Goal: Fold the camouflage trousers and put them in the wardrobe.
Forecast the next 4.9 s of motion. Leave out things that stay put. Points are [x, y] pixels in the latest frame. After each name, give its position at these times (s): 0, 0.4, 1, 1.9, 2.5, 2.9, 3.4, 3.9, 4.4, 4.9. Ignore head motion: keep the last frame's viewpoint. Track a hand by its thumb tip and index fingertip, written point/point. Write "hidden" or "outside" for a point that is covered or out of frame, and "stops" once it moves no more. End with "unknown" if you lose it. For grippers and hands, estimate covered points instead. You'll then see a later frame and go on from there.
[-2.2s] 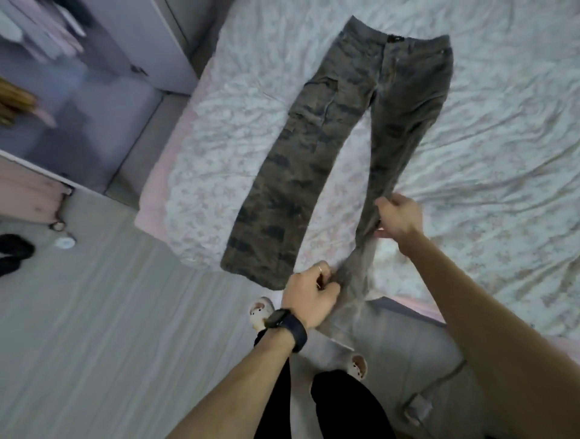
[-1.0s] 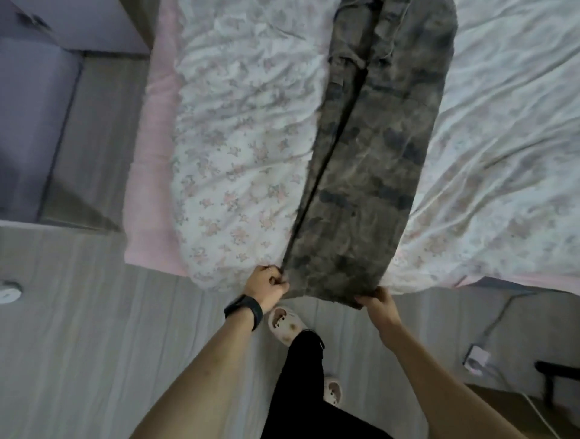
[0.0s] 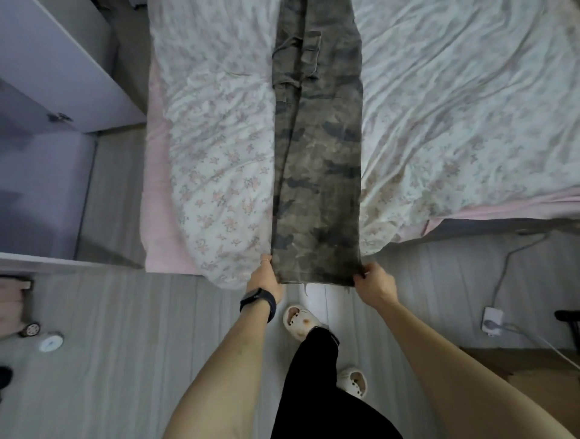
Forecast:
camouflage trousers: [319, 122] [318, 107] [314, 93] [307, 73] [313, 54] [305, 55] [302, 51] [311, 52] [313, 50] [313, 59]
left hand: [274, 280]/[271, 260] [287, 187]/[277, 175] [296, 126]/[292, 135] [282, 51]/[273, 56] outside/[295, 11] [280, 4]/[280, 10] [279, 1]/outside [324, 33]/[319, 33] [327, 16]/[323, 22] [312, 34]/[311, 22]
right hand: [358, 275]/[362, 275] [347, 173]/[353, 174] [298, 97]/[306, 101] [324, 33]/[329, 38] outside outside/[326, 1] outside/[330, 7] [328, 52]/[333, 61] [334, 16]/[329, 37] [349, 25]/[349, 40]

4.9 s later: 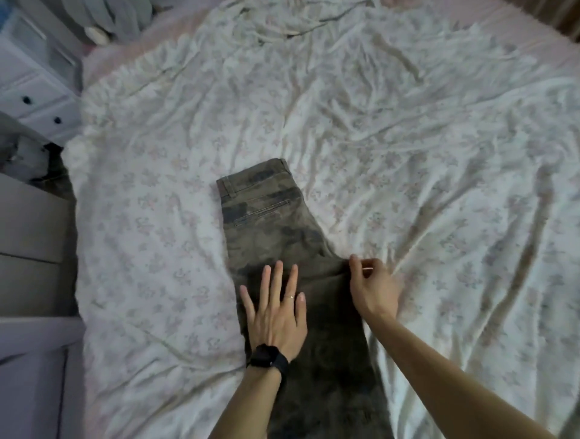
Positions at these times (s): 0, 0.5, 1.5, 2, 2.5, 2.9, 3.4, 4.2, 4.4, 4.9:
camouflage trousers: [313, 335] [308, 355] [322, 408] outside hidden hidden hidden outside outside [309, 351]
left hand: [300, 293]/[292, 265] [281, 332]/[265, 300] outside outside unknown
right hand: [351, 254]/[356, 265] [328, 311]/[355, 281] outside outside unknown

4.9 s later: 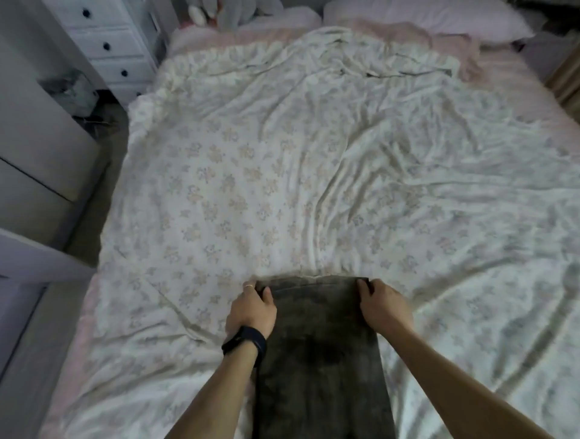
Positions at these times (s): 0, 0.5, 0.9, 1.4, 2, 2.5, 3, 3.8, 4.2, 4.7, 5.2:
camouflage trousers: [319, 362] [323, 378] [321, 398] [324, 438] outside outside outside outside outside outside outside
left hand: [264, 286]/[255, 286] [311, 320]/[304, 293] [311, 381]/[307, 348] outside outside outside outside outside outside outside outside
right hand: [363, 277]/[368, 292] [322, 307]/[321, 280] [320, 378]/[324, 342] outside outside outside outside outside outside outside outside

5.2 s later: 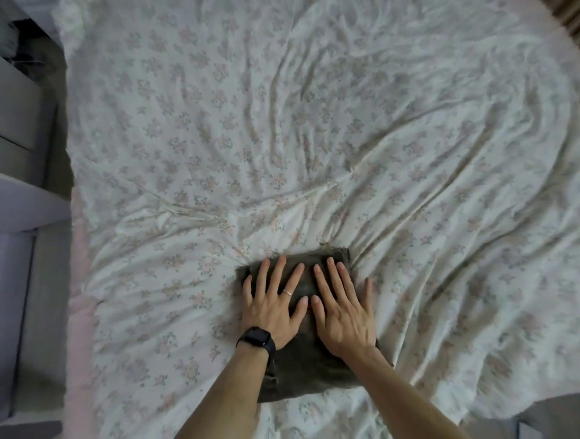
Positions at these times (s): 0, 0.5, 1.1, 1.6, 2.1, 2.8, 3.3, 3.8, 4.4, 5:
camouflage trousers: [308, 328] [307, 324] [315, 328] [317, 300] [313, 292] [316, 297] [393, 301] [413, 285] hidden hidden
left hand: [302, 299]/[296, 266] [309, 295]/[295, 265] [319, 272]/[293, 248] [274, 304]/[245, 290] [296, 310]/[285, 279] [272, 302]/[259, 280] [355, 328]/[322, 289] [344, 399]/[278, 292] unknown
right hand: [316, 298]/[322, 268] [340, 354]/[355, 317] [356, 369]/[364, 374] [362, 283]/[382, 253] [327, 305]/[342, 270] [355, 287]/[369, 278] [443, 303]/[442, 260] [520, 288]/[504, 180] unknown

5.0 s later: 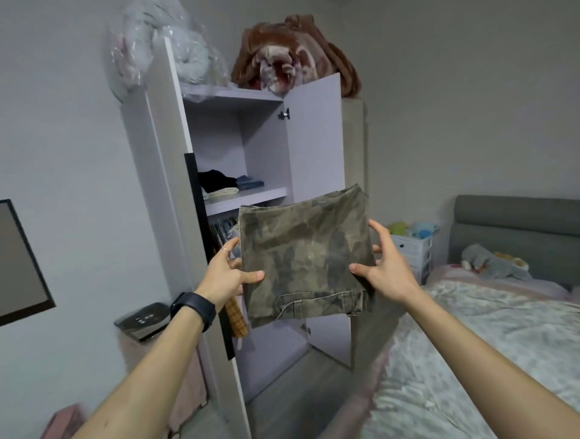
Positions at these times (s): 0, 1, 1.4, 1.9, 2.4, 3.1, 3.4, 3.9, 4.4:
camouflage trousers: [305, 257] [292, 221] [315, 233] [316, 214] [291, 179] [252, 165] [252, 163] [248, 174] [247, 176]
left hand: [263, 274]/[244, 236] [271, 232]/[265, 212] [294, 242]/[292, 220] [300, 223]/[297, 205] [275, 186]/[269, 173] [238, 169]/[228, 161] [239, 167]/[230, 159] [234, 173]/[229, 174] [236, 172]/[232, 170]
right hand: [346, 263]/[362, 218] [321, 231]/[333, 204] [341, 246]/[356, 220] [339, 224]/[350, 201] [307, 184]/[312, 165] [266, 166]/[269, 152] [263, 158]/[264, 146] [255, 167]/[255, 165] [252, 171]/[250, 169]

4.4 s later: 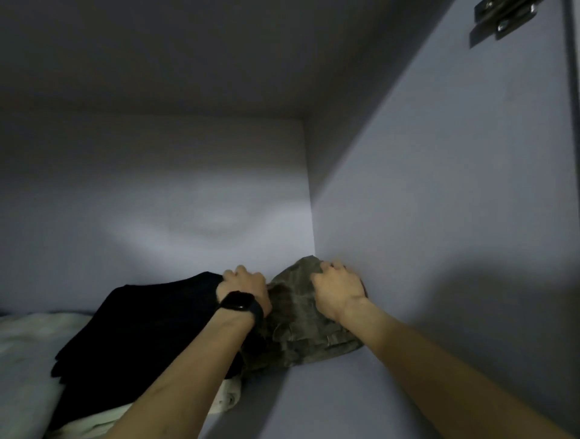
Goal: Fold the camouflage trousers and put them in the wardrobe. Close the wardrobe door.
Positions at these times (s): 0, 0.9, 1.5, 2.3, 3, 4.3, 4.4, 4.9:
camouflage trousers: [299, 317] [299, 322] [293, 324] [292, 318] [293, 343] stops
left hand: [264, 293]/[253, 283] [282, 297]/[269, 285] [270, 295]/[258, 292] [294, 324]/[277, 302] outside unknown
right hand: [321, 292]/[319, 281] [289, 288]/[294, 272] [302, 287]/[314, 296] [314, 312]/[312, 296] outside unknown

